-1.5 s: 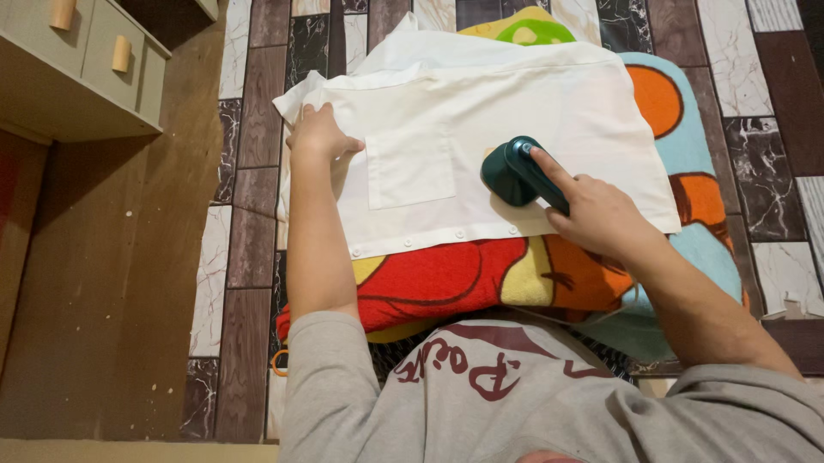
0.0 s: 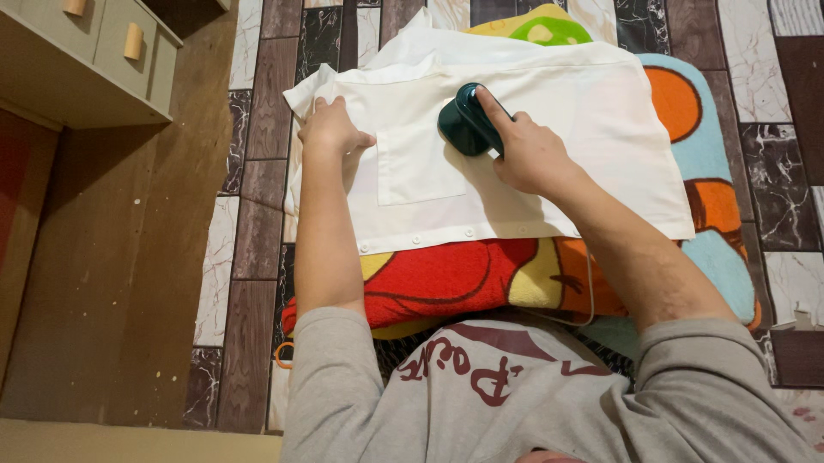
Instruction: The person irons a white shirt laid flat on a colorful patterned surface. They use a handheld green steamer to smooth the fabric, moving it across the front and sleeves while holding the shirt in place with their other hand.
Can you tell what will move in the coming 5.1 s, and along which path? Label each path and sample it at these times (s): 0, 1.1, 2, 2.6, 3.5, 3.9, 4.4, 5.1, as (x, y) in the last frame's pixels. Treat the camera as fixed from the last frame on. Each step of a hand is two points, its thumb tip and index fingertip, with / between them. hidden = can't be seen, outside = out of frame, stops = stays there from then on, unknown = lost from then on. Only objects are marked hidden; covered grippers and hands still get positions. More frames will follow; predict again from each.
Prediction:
dark green handheld steam iron: (470, 120) (426, 148) (476, 127) (478, 180) (407, 136) (390, 110) (401, 118) (442, 149)
left hand: (374, 144)/(338, 101) (373, 146)/(338, 103) (373, 144)/(337, 101) (373, 145)/(337, 102) (356, 134)/(334, 103) (352, 138)/(336, 107) (366, 147)/(337, 107) (364, 149)/(333, 107)
right hand: (505, 161)/(480, 88) (476, 188)/(439, 119) (526, 170)/(491, 96) (524, 212)/(487, 148) (447, 166)/(434, 107) (428, 140)/(419, 81) (438, 148)/(427, 90) (473, 185)/(462, 115)

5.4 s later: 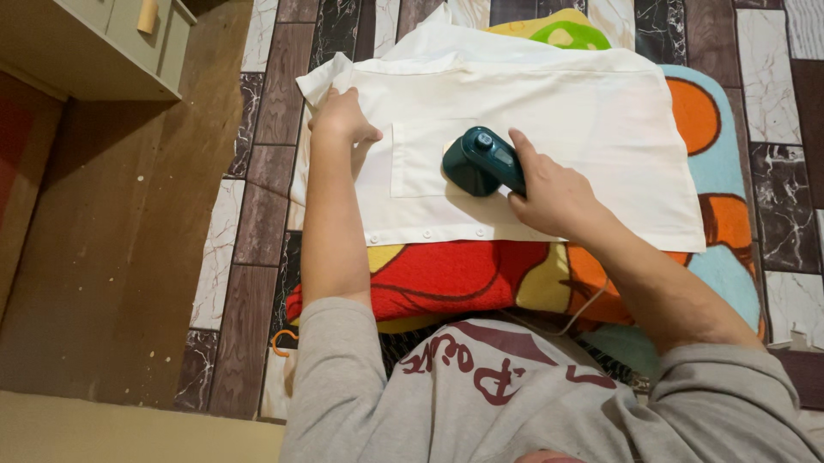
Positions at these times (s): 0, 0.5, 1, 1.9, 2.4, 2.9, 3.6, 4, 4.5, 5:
dark green handheld steam iron: (480, 161) (479, 165) (431, 134) (407, 106) (448, 160) (458, 165) (385, 158) (388, 199) (442, 184) (500, 170)
left hand: (381, 140)/(352, 97) (376, 139)/(351, 99) (353, 119)/(338, 98) (374, 134)/(354, 107) (356, 131)/(346, 110) (337, 132)/(340, 113) (330, 127)/(333, 109) (328, 131)/(335, 113) (380, 134)/(385, 118) (443, 188)/(428, 130)
right hand: (518, 197)/(518, 128) (506, 202)/(509, 139) (457, 167)/(461, 106) (433, 140)/(436, 78) (478, 193)/(475, 134) (487, 198)/(487, 140) (421, 188)/(405, 130) (428, 221)/(400, 170) (482, 209)/(461, 155) (531, 205)/(529, 145)

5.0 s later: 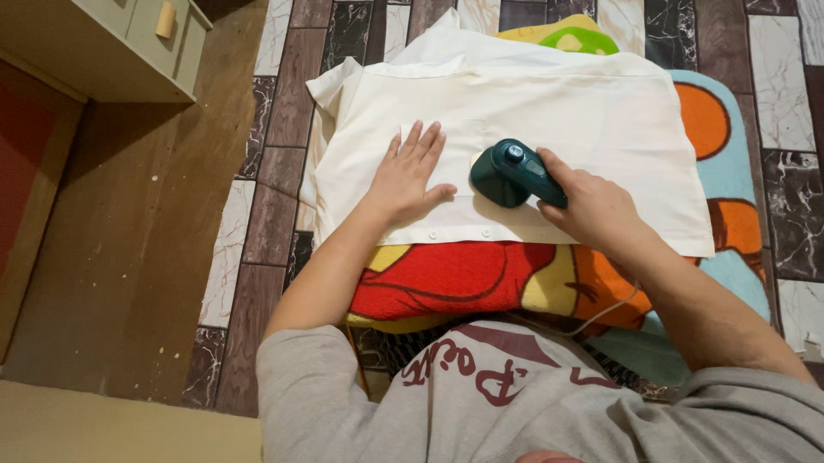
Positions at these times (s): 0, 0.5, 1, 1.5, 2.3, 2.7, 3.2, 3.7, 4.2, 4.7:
dark green handheld steam iron: (511, 174) (492, 126) (495, 98) (496, 134) (512, 196) (509, 176) (504, 124) (534, 102) (570, 122) (548, 168)
right hand: (543, 209)/(541, 148) (514, 162)/(528, 103) (514, 138)/(531, 76) (519, 173)/(531, 113) (542, 236)/(549, 175) (534, 214)/(544, 155) (525, 164)/(540, 103) (546, 144)/(574, 84) (582, 164)/(614, 105) (571, 209)/(589, 150)

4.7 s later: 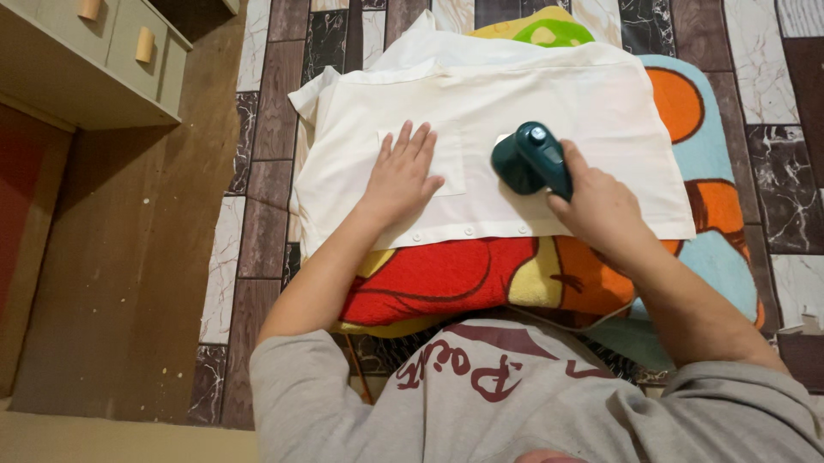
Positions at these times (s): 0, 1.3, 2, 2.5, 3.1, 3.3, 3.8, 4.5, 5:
dark green handheld steam iron: (530, 159) (556, 94) (606, 122) (574, 157) (522, 139) (517, 125) (539, 151) (593, 106) (629, 87)
left hand: (440, 181)/(431, 134) (479, 174)/(461, 129) (478, 175)/(461, 130) (478, 173)/(461, 129) (472, 170)/(462, 131) (471, 171)/(461, 131) (486, 182)/(481, 136) (501, 204)/(497, 156) (501, 205)/(498, 156)
right hand: (556, 199)/(569, 139) (565, 135)/(599, 76) (616, 164)/(655, 107) (595, 199)/(617, 138) (541, 179)/(560, 120) (536, 165)/(557, 106) (560, 189)/(578, 133) (600, 150)/(639, 91) (627, 128)/(675, 76)

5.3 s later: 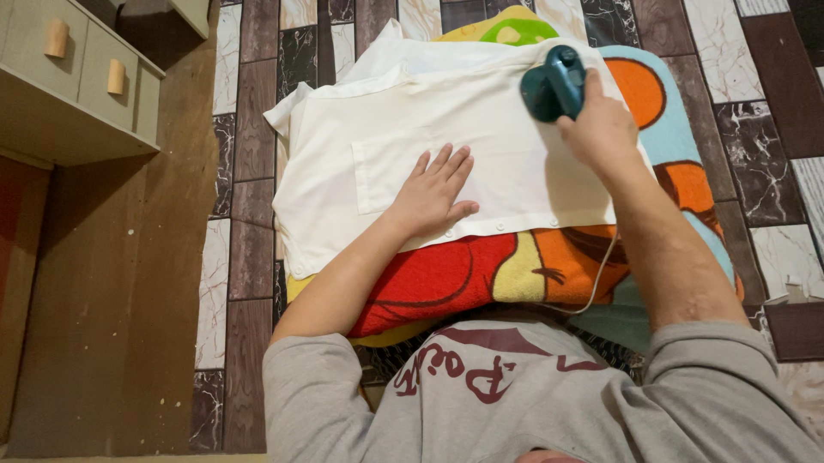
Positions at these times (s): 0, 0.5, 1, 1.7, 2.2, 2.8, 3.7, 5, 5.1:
dark green handheld steam iron: (554, 85) (493, 131) (488, 148) (571, 144) (623, 144) (558, 161) (473, 109) (571, 163) (581, 166)
left hand: (476, 205)/(469, 157) (474, 200)/(444, 142) (474, 199)/(441, 142) (473, 200)/(443, 144) (473, 201)/(444, 145) (473, 200)/(444, 144) (473, 201)/(441, 142) (472, 201)/(448, 149) (472, 201)/(448, 149)
right hand: (564, 125)/(596, 67) (514, 170)/(529, 109) (511, 188)/(523, 127) (586, 187)/(617, 128) (629, 187)/(674, 131) (580, 203)/(600, 142) (493, 151)/(511, 89) (591, 204)/(615, 145) (600, 211)/(627, 150)

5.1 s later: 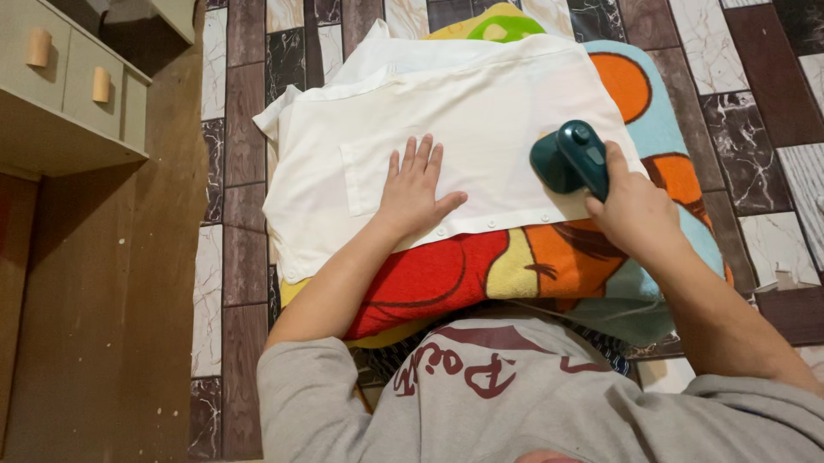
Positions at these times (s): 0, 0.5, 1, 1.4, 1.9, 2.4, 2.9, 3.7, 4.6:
dark green handheld steam iron: (569, 158) (616, 170) (579, 142) (515, 142) (444, 126) (404, 102) (388, 138) (390, 204) (349, 144)
left hand: (463, 197)/(437, 146) (464, 197)/(437, 147) (463, 198)/(438, 147) (458, 188)/(428, 139) (418, 164)/(375, 131) (379, 151)/(333, 129) (345, 147)/(310, 128) (303, 148)/(266, 131) (282, 147)/(279, 145)
right hand: (589, 202)/(613, 141) (632, 212)/(664, 155) (598, 184)/(624, 128) (540, 181)/(553, 119) (471, 161)/(474, 100) (434, 137)/(434, 76) (423, 169)/(414, 110) (430, 228)/(409, 175) (386, 170)/(372, 117)

